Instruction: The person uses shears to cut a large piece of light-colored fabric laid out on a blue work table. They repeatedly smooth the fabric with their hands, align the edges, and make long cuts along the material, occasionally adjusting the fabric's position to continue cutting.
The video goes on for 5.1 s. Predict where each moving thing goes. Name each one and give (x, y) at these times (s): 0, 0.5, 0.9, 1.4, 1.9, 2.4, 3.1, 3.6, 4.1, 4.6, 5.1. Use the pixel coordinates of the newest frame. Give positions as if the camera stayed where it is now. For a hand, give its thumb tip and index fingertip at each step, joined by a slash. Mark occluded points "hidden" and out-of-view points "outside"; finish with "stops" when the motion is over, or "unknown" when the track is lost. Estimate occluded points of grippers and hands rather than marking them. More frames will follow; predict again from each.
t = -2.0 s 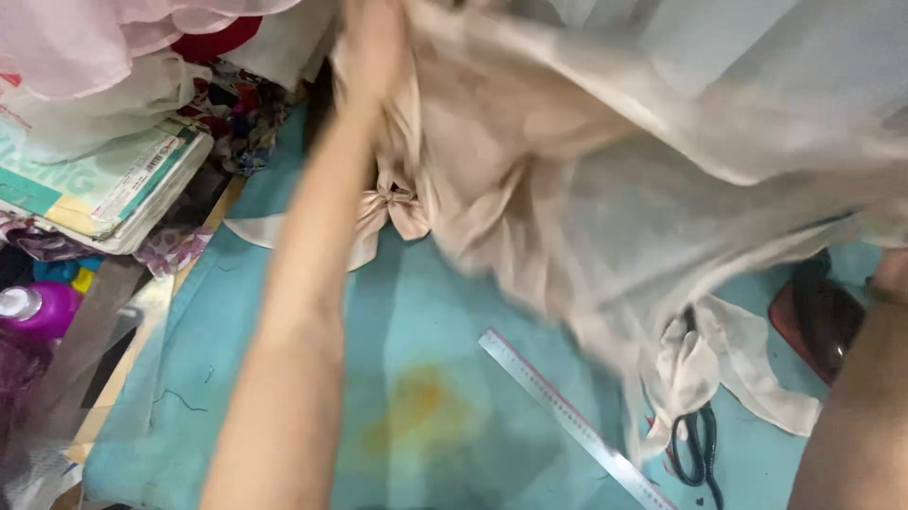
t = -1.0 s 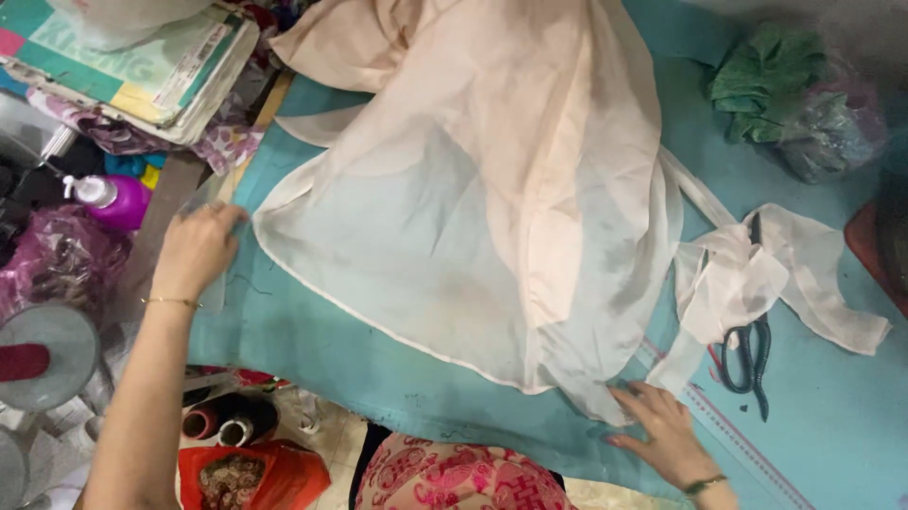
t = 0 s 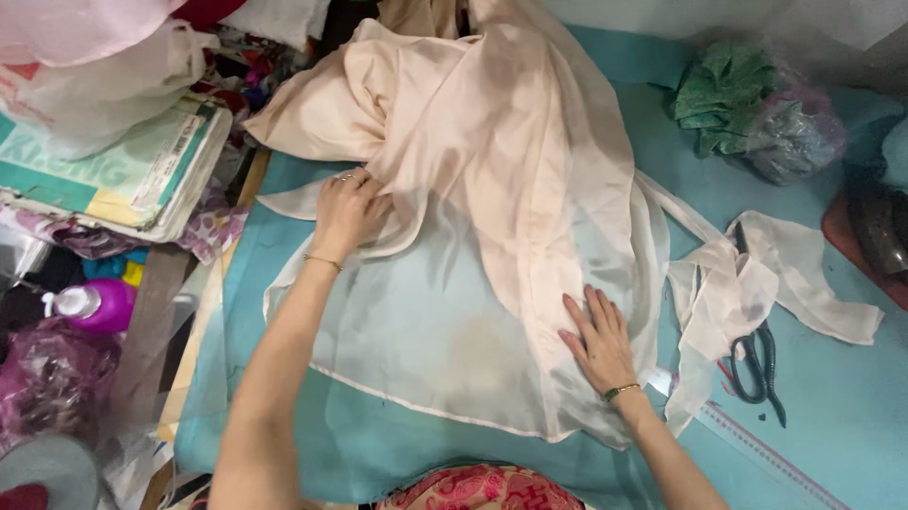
sheer pale peach fabric garment: (475, 213) (464, 213) (465, 223) (468, 234) (472, 244) (501, 267) (497, 269) (513, 266) (511, 258) (501, 262) (509, 259)
large black tailor's shears: (749, 320) (749, 320) (749, 320) (749, 320) (789, 331) (812, 333) (816, 333) outside (815, 424) (816, 416) (795, 422)
left hand: (381, 198)/(371, 189) (157, 191)/(163, 198) (238, 285)/(195, 288) (244, 325)/(216, 312) (597, 458)/(577, 392) (562, 437)/(571, 409) (585, 443)/(580, 418) (658, 438)/(631, 393) (624, 413)/(575, 388) (692, 452)/(657, 412) (692, 448)/(659, 411)
right hand: (563, 333)/(568, 296) (568, 328)/(573, 293) (580, 327)/(582, 291) (598, 354)/(598, 315) (747, 369)/(760, 334) (773, 400)/(775, 359) (803, 371)/(821, 342) outside (838, 410)/(763, 388) (799, 395)/(736, 370) (756, 405)/(707, 373)

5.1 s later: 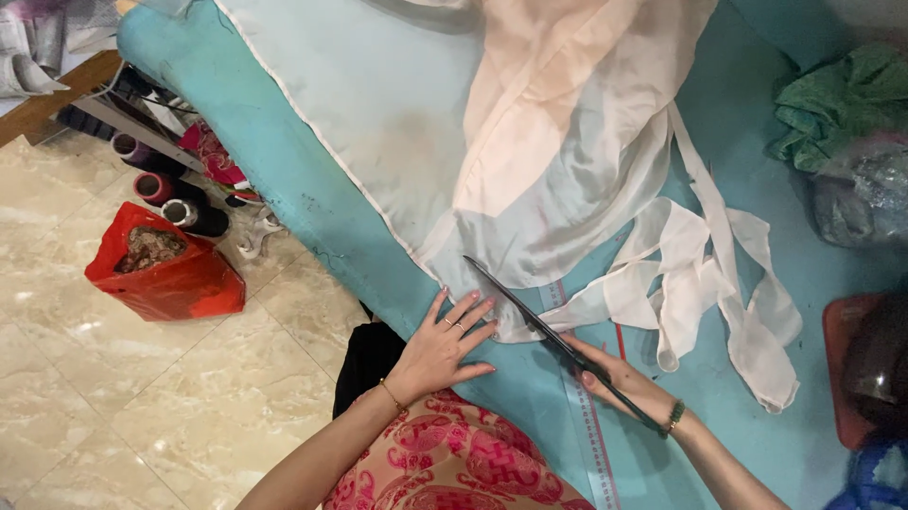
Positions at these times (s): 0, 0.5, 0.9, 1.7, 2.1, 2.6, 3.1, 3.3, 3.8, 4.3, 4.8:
large black tailor's shears: (563, 347) (561, 347) (548, 341) (535, 331) (535, 332) (547, 334) (527, 319) (524, 322) (516, 308) stops
left hand: (491, 368)/(492, 325) (494, 367)/(492, 325) (493, 367)/(492, 325) (451, 303)/(427, 255) (452, 303)/(430, 255) (451, 301)/(426, 253) (451, 301)/(430, 254) (448, 296)/(425, 248) (431, 271)/(413, 230) (440, 296)/(434, 262) (445, 301)/(441, 269)
right hand: (577, 379)/(563, 337) (566, 377)/(557, 336) (558, 372)/(549, 332) (541, 357)/(533, 321) (543, 354)/(533, 322) (569, 349)/(549, 330) (538, 339)/(529, 312) (531, 342)/(522, 314) (525, 331)/(516, 303) (534, 332)/(523, 305) (532, 336)/(522, 305)

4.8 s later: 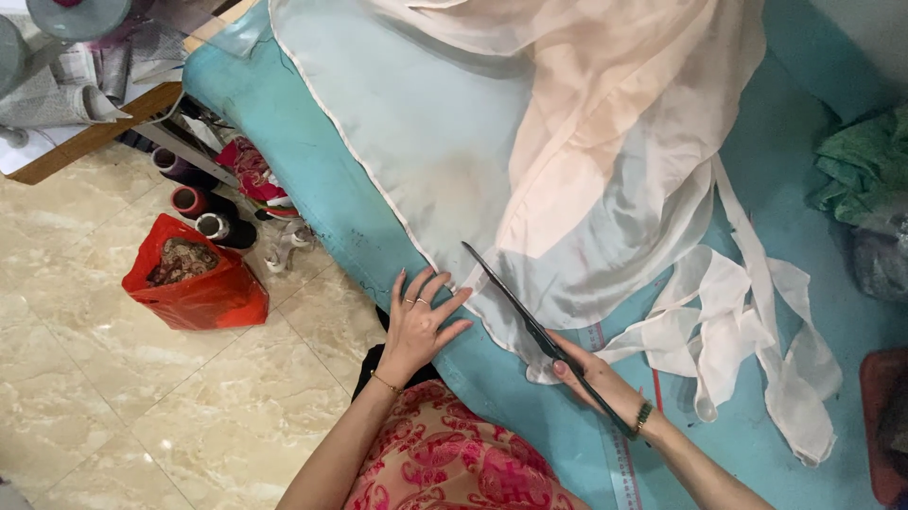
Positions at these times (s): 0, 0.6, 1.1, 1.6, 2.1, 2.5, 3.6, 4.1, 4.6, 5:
sheer pale peach fabric garment: (515, 135) (518, 133) (522, 127) (522, 118) (528, 110) (529, 104) (539, 91) (540, 79) stops
large black tailor's shears: (543, 339) (531, 320) (525, 317) (514, 305) (507, 292) (500, 288) (489, 260) (484, 248) (483, 248) (469, 232)
left hand: (469, 323)/(467, 292) (472, 328)/(462, 284) (471, 327)/(457, 278) (466, 324)/(460, 280) (430, 263)/(416, 218) (432, 267)/(417, 220) (405, 219)/(388, 180) (404, 218)/(391, 174) (395, 198)/(381, 152) (379, 174)/(368, 138)
right hand: (554, 363)/(544, 330) (539, 342)/(530, 313) (531, 338)/(524, 309) (522, 323)/(512, 300) (516, 314)/(508, 292) (510, 308)/(506, 290) (494, 280)/(493, 258) (489, 261)/(491, 247) (484, 262)/(484, 246) (471, 243)/(472, 231)

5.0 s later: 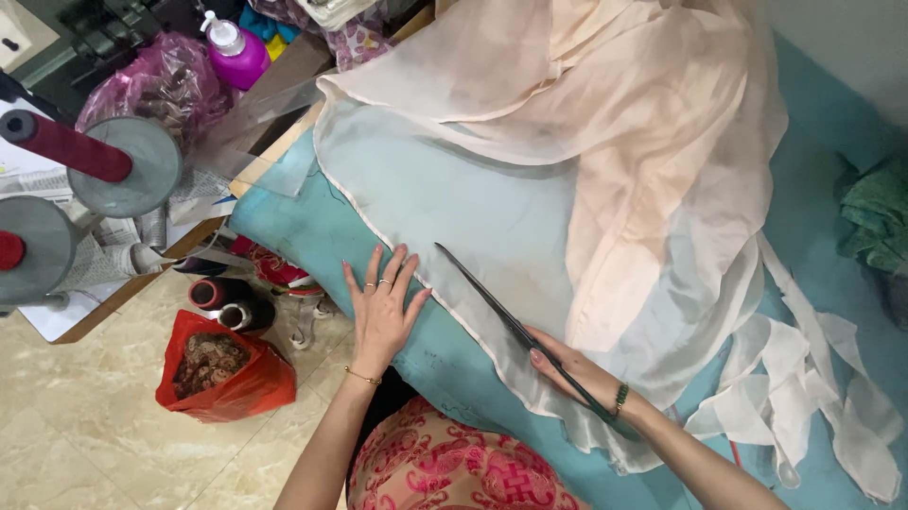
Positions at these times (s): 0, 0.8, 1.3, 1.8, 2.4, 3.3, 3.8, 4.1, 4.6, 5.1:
sheer pale peach fabric garment: (576, 188) (579, 187) (583, 184) (581, 181) (582, 183) (583, 193) (562, 210) (562, 220) (600, 233) (550, 223)
large black tailor's shears: (524, 337) (506, 316) (496, 305) (486, 297) (475, 287) (513, 325) (774, 465) (787, 497) outside outside
left hand: (428, 290)/(414, 258) (431, 287)/(405, 250) (430, 287)/(407, 252) (430, 287)/(408, 252) (429, 288)/(408, 253) (425, 287)/(406, 252) (413, 293)/(396, 266) (425, 315)/(423, 312) (493, 393)/(483, 388) (491, 383)/(508, 364)
right hand: (531, 354)/(522, 330) (513, 330)/(503, 312) (505, 319)/(492, 304) (494, 309)/(479, 299) (479, 297)/(469, 292) (518, 346)/(510, 317) (730, 485)/(772, 478) outside (627, 430)/(655, 401) (654, 392)/(683, 387)

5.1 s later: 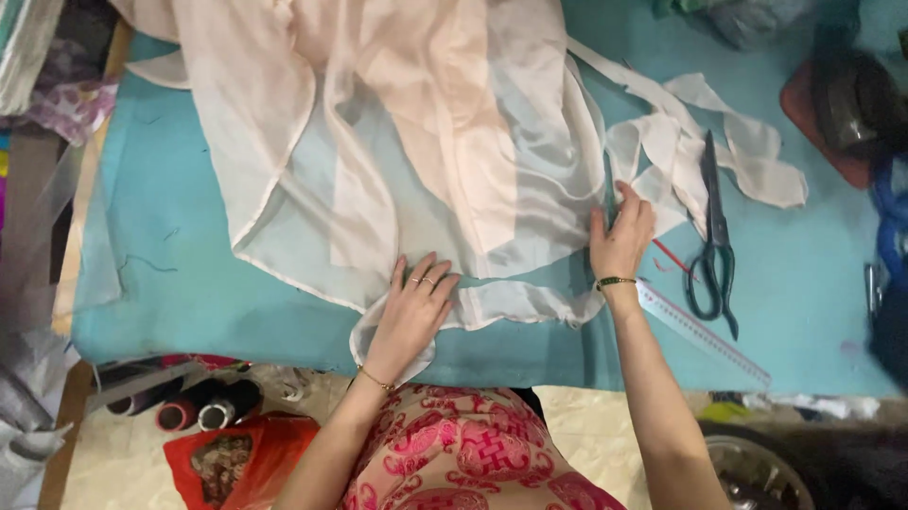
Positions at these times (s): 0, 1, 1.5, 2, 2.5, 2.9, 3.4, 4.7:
sheer pale peach fabric garment: (404, 135) (414, 142) (418, 134) (431, 136) (415, 142) (393, 136) (381, 96) (317, 95)
large black tailor's shears: (717, 237) (717, 237) (717, 237) (717, 237) (723, 235) (725, 243) (744, 399) (395, 401)
left hand: (450, 305)/(452, 280) (470, 288)/(466, 262) (497, 307)/(507, 266) (486, 317)/(489, 280) (499, 311)/(495, 300) (571, 222)/(582, 194) (529, 249)/(554, 222) (412, 301)/(445, 277)
right hand: (590, 215)/(609, 194) (525, 255)/(511, 227) (564, 243)/(564, 204) (640, 250)/(652, 215) (699, 286)/(719, 256) (707, 296)/(737, 269) (706, 431)/(764, 424) (392, 426)/(402, 393)

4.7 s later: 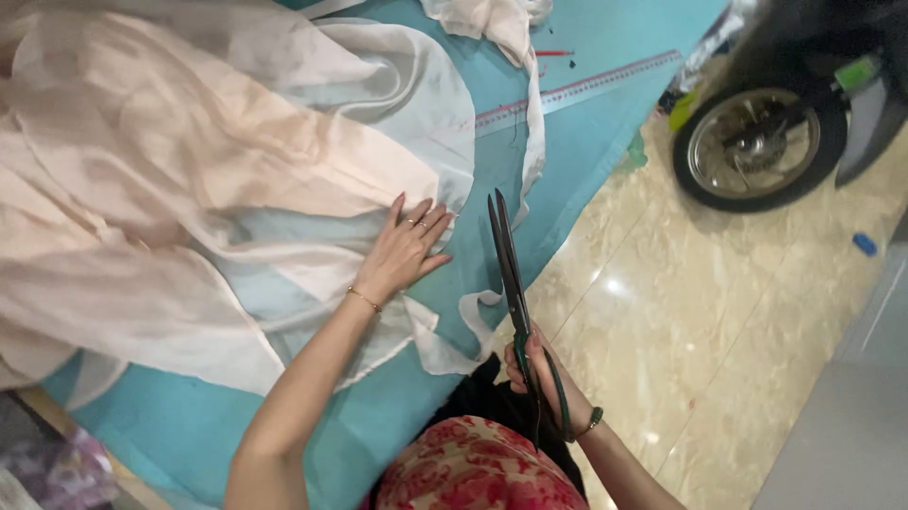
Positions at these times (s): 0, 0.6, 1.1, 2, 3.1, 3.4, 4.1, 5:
sheer pale peach fabric garment: (213, 198) (238, 168) (244, 157) (251, 149) (246, 151) (242, 156) stops
large black tailor's shears: (519, 315) (447, 330) (428, 306) (425, 292) (441, 272) (441, 276) (440, 275) (450, 257)
left hand: (446, 257)/(447, 216) (437, 240)/(444, 226) (438, 240)/(447, 221) (438, 244)/(448, 224) stops
right hand: (532, 337)/(510, 317) (459, 340)/(428, 365) (431, 316)/(412, 327) (424, 296)/(419, 294) (443, 280)/(430, 287) (445, 285)/(429, 298) (442, 283)/(429, 298) (453, 263)/(442, 274)

